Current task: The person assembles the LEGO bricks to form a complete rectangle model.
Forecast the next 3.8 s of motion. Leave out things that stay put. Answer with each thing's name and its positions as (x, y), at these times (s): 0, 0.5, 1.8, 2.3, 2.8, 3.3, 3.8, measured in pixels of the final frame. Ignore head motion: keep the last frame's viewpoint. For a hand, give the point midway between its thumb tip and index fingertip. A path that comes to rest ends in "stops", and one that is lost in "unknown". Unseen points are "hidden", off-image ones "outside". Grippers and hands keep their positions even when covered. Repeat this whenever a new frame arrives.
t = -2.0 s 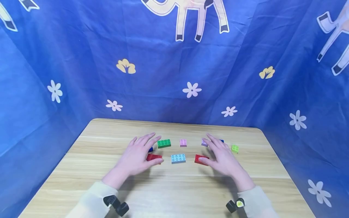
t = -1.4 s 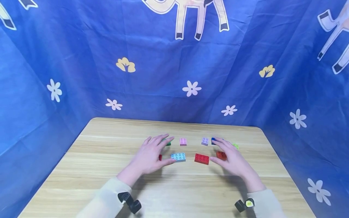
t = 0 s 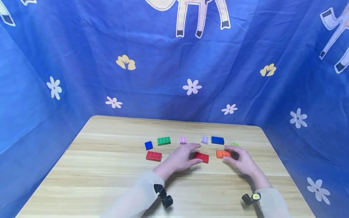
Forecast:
left hand: (193, 153) (194, 156) (194, 159) (198, 159) stops

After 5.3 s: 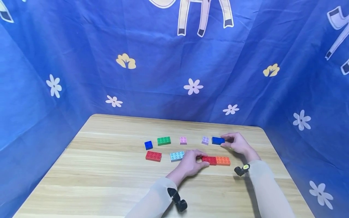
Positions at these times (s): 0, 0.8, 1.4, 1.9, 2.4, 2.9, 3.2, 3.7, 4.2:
dark blue 2x4 brick: (218, 140) (219, 143) (218, 152) (218, 158) stops
right hand: (212, 142) (213, 144) (212, 153) (212, 158) stops

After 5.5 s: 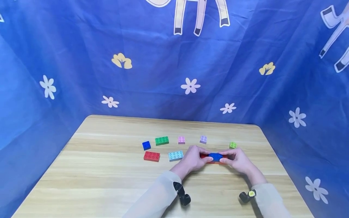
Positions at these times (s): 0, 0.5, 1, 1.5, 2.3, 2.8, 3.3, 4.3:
right hand: (210, 157) (210, 157) (210, 158) (211, 156) (225, 145) (225, 146) (225, 146) (222, 145)

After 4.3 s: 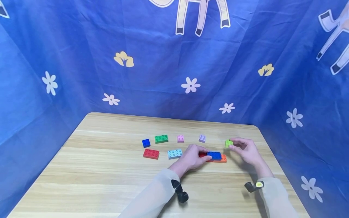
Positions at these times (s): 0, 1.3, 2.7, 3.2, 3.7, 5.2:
lime green 2x2 brick: (229, 144) (225, 154) stops
left hand: (202, 155) (202, 155) (202, 154) (203, 155) (203, 155) (196, 136)
right hand: (221, 144) (217, 155) stops

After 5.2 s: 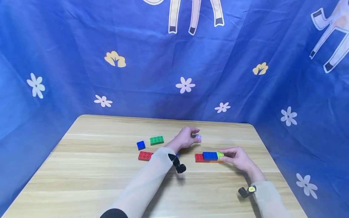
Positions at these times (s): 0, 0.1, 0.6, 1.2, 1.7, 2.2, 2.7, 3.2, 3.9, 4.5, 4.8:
lavender 2x2 brick: (198, 138) (198, 138) (199, 140) (200, 137) (201, 139) (200, 149) (200, 155) stops
left hand: (191, 136) (191, 137) (192, 139) (193, 137) (194, 140) (193, 151) (194, 156) stops

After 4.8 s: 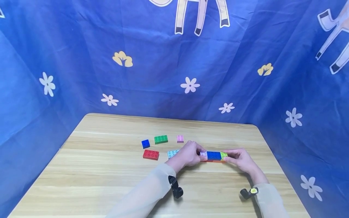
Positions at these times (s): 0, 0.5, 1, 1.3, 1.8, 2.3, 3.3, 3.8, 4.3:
red 2x4 brick: (207, 160) (207, 161) (207, 161) (208, 161) (208, 159) (208, 156) (208, 152) (208, 150) (208, 149)
orange 2x4 brick: (220, 161) (220, 161) (220, 161) (220, 161) (220, 160) (220, 157) (221, 153) stops
dark blue 2x4 brick: (214, 156) (214, 156) (214, 156) (214, 155) (214, 153) (214, 151) (214, 148) stops
lime green 2x2 brick: (224, 156) (224, 155) (224, 156) (224, 156) (224, 153) (224, 151) (223, 148) stops
lavender 2x2 brick: (204, 156) (204, 156) (204, 156) (204, 155) (204, 152) (204, 151) (204, 147) stops
left hand: (198, 156) (198, 156) (198, 156) (198, 155) (198, 152) (197, 152) (196, 150) (196, 147) (196, 147)
right hand: (214, 157) (214, 156) (215, 156) (215, 155) (215, 152) (215, 149) stops

